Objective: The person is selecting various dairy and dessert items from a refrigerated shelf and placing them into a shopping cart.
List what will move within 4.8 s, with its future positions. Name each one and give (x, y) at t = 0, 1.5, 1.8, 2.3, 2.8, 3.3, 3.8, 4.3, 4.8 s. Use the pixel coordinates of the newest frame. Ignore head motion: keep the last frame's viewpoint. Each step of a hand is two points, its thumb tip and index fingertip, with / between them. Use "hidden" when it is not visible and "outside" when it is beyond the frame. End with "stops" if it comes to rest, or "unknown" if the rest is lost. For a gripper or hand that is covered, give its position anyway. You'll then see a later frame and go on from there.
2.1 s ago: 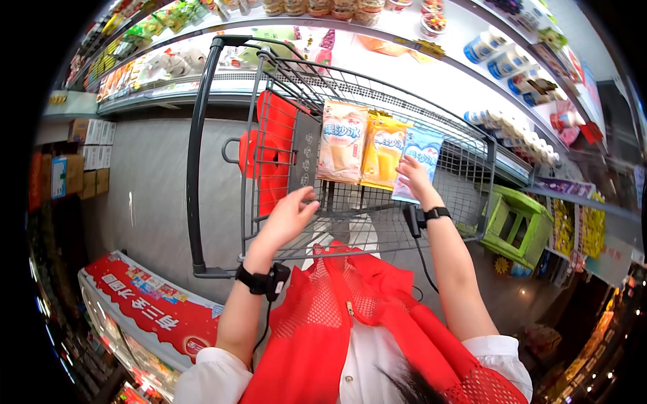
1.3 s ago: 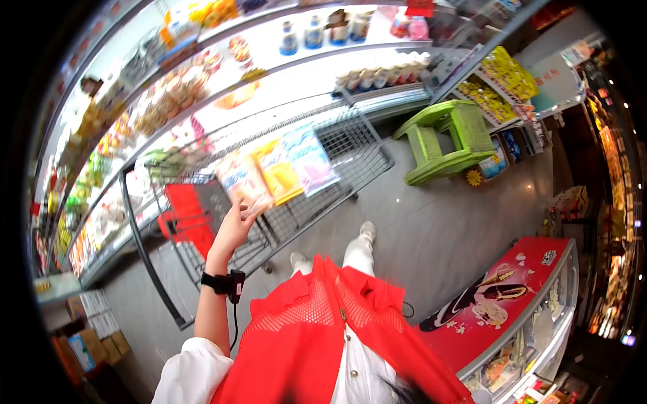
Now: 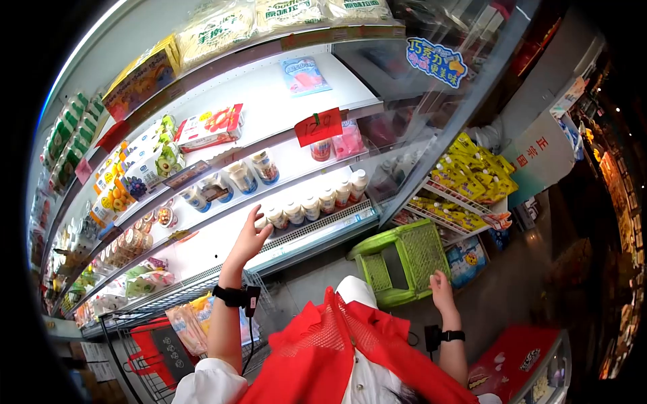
light blue smoothie pouch: (304, 76) (341, 78) (333, 102) (295, 189) (281, 323) (355, 364) (322, 393) (224, 378) (219, 338)
left hand: (271, 224)/(259, 203) (328, 78)/(330, 85) (329, 125)/(322, 127) (285, 186)/(283, 180) (269, 301)/(264, 287) (342, 377)/(341, 369) outside (215, 396)/(221, 389) (161, 383)/(162, 376)
right hand: (432, 274)/(437, 269) (380, 102)/(377, 98) (340, 110)/(337, 110) (310, 204)/(309, 189) (299, 300)/(296, 292) (378, 347)/(370, 334) (337, 368)/(329, 363) (236, 374)/(235, 369) (223, 344)/(224, 336)

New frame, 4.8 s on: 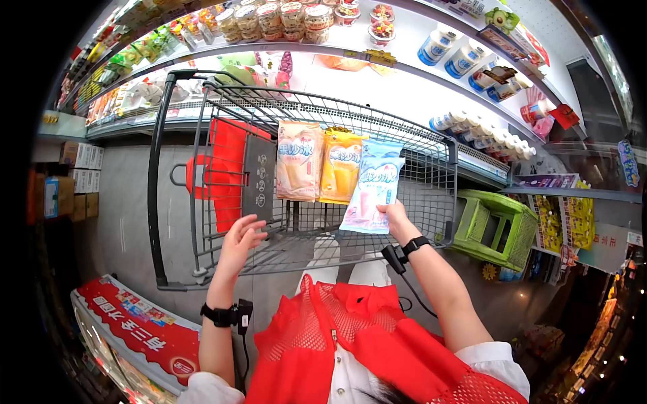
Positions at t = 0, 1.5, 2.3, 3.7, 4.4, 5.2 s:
light blue smoothie pouch: (373, 194) (373, 174) stops
red and white strawberry yogurt pack: (530, 44) (530, 44) (530, 44) (537, 50) (547, 59) (555, 57)
left hand: (252, 226)/(255, 214) (362, 214)/(363, 201) (512, 198)/(506, 189) (545, 89)/(539, 85) (528, 24)/(520, 26) (537, 34)/(533, 30)
right hand: (376, 204)/(378, 194) (480, 253)/(493, 240) (530, 280)/(531, 274) (552, 62)/(546, 61) (561, 78)/(559, 73) (567, 72)/(569, 63)

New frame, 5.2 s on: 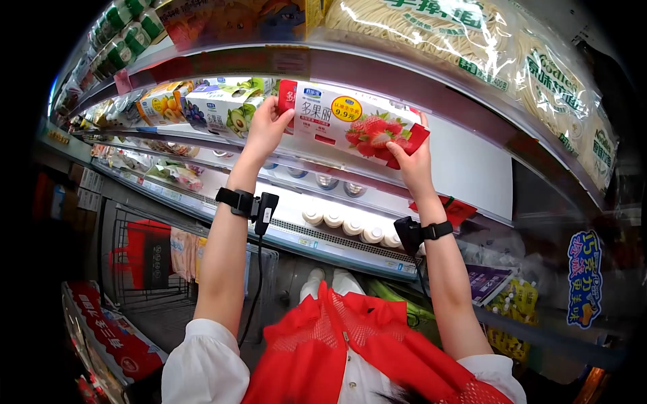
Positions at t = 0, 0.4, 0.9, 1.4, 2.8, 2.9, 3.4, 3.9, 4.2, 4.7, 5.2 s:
red and white strawberry yogurt pack: (350, 124) (328, 221) (243, 321) (200, 352) (248, 290) (248, 290) (257, 277) (261, 274) (256, 273) (256, 279) (256, 279)
left hand: (293, 108)/(290, 102) (271, 229)/(274, 216) (207, 327)/(211, 318) (176, 354)/(179, 348) (235, 283)/(244, 285) (235, 286)/(243, 289) (247, 277)/(250, 271) (249, 286)/(247, 273) (244, 287)/(248, 279) (174, 267)/(177, 259) (185, 291)/(188, 284)
right hand: (389, 140)/(418, 113) (379, 230)/(392, 206) (270, 326)/(274, 312) (208, 349)/(212, 347) (226, 303)/(244, 308) (228, 306)/(246, 312) (244, 294)/(247, 291) (252, 290)/(252, 286) (249, 287)/(250, 283) (299, 360)/(304, 354) outside/(319, 403)

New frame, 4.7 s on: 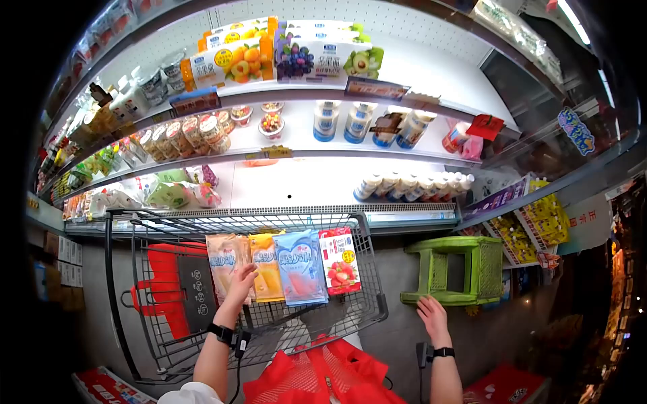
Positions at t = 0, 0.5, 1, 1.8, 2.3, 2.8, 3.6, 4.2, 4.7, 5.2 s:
blueberry and avocado yogurt pack: (329, 61) (329, 61) (329, 61) (329, 61) (329, 61) (329, 61) (329, 61) (324, 66) (311, 63) (316, 91)
wire shopping cart with red seat: (248, 288) (248, 288) (240, 281) (201, 283) (177, 281) (172, 280) (165, 288) stops
left hand: (251, 273)/(249, 265) (282, 294)/(279, 287) (301, 352)/(296, 344) (242, 358)/(244, 351) (207, 356)/(210, 350) (198, 349)/(199, 346) (285, 148)/(283, 127) (297, 63)/(302, 40) (280, 79)/(283, 54) (292, 100)/(285, 72)
right hand: (437, 306)/(433, 302) (456, 360)/(450, 364) (503, 311)/(497, 310) (442, 324)/(437, 324) (427, 328)/(427, 325) (435, 353)/(436, 352) (407, 74)/(404, 67) (336, 63)/(334, 47) (343, 59)/(327, 43) (356, 91)/(345, 55)

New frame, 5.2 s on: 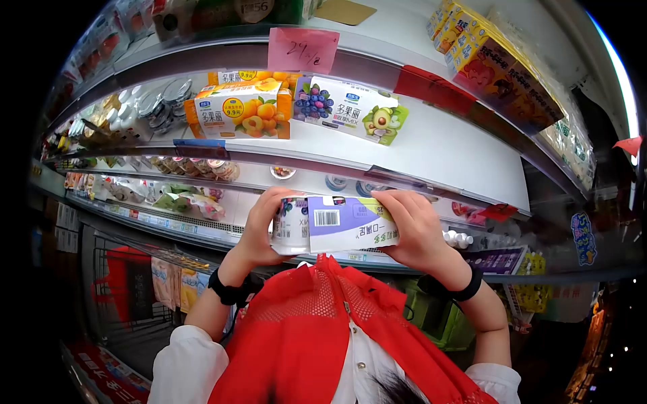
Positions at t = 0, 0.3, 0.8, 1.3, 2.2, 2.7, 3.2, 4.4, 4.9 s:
blueberry and avocado yogurt pack: (334, 223) (365, 300) (342, 325) (250, 356) (245, 309) stops
blueberry and avocado yogurt pack: (350, 110) (350, 110) (350, 110) (350, 110) (350, 110) (350, 110) (350, 110) (350, 110) (364, 115)
left hand: (305, 237)/(300, 197) (326, 286)/(329, 277) (337, 345)/(332, 330) (236, 363)/(248, 357) (236, 309)/(240, 306) (228, 317)/(229, 308) (190, 310)/(192, 303) (336, 159)/(345, 131) (359, 114)/(351, 100)
right hand: (379, 235)/(379, 192) (382, 298)/(375, 269) (360, 319)/(352, 319) (265, 352)/(264, 355) (273, 373)/(272, 369) (269, 371)/(268, 365) (350, 366)/(354, 361) (474, 214)/(474, 208) (412, 121)/(420, 105)

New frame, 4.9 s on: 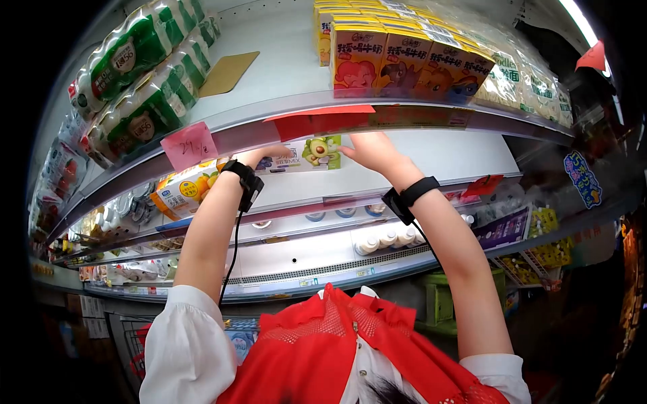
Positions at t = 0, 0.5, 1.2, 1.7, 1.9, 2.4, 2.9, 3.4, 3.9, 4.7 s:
blueberry and avocado yogurt pack: (298, 154) (293, 159) (310, 188) (352, 300) (381, 335) (315, 399) (235, 390) (263, 363) (264, 363) (272, 369)
left hand: (291, 156)/(282, 144) (289, 169)/(283, 147) (263, 224)/(250, 197) (362, 324)/(355, 298) (380, 356)/(365, 332) outside/(314, 398) (229, 396)/(230, 389) (256, 361)/(256, 353) (264, 366)/(257, 354) (269, 364)/(262, 354)
right hand: (340, 142)/(344, 122) (296, 161)/(293, 146) (340, 186)/(329, 169) (396, 329)/(400, 293) (406, 349)/(400, 318) (319, 394)/(320, 397) (254, 391)/(250, 382) (274, 383)/(276, 373) (277, 389)/(278, 380) (431, 362)/(430, 361)

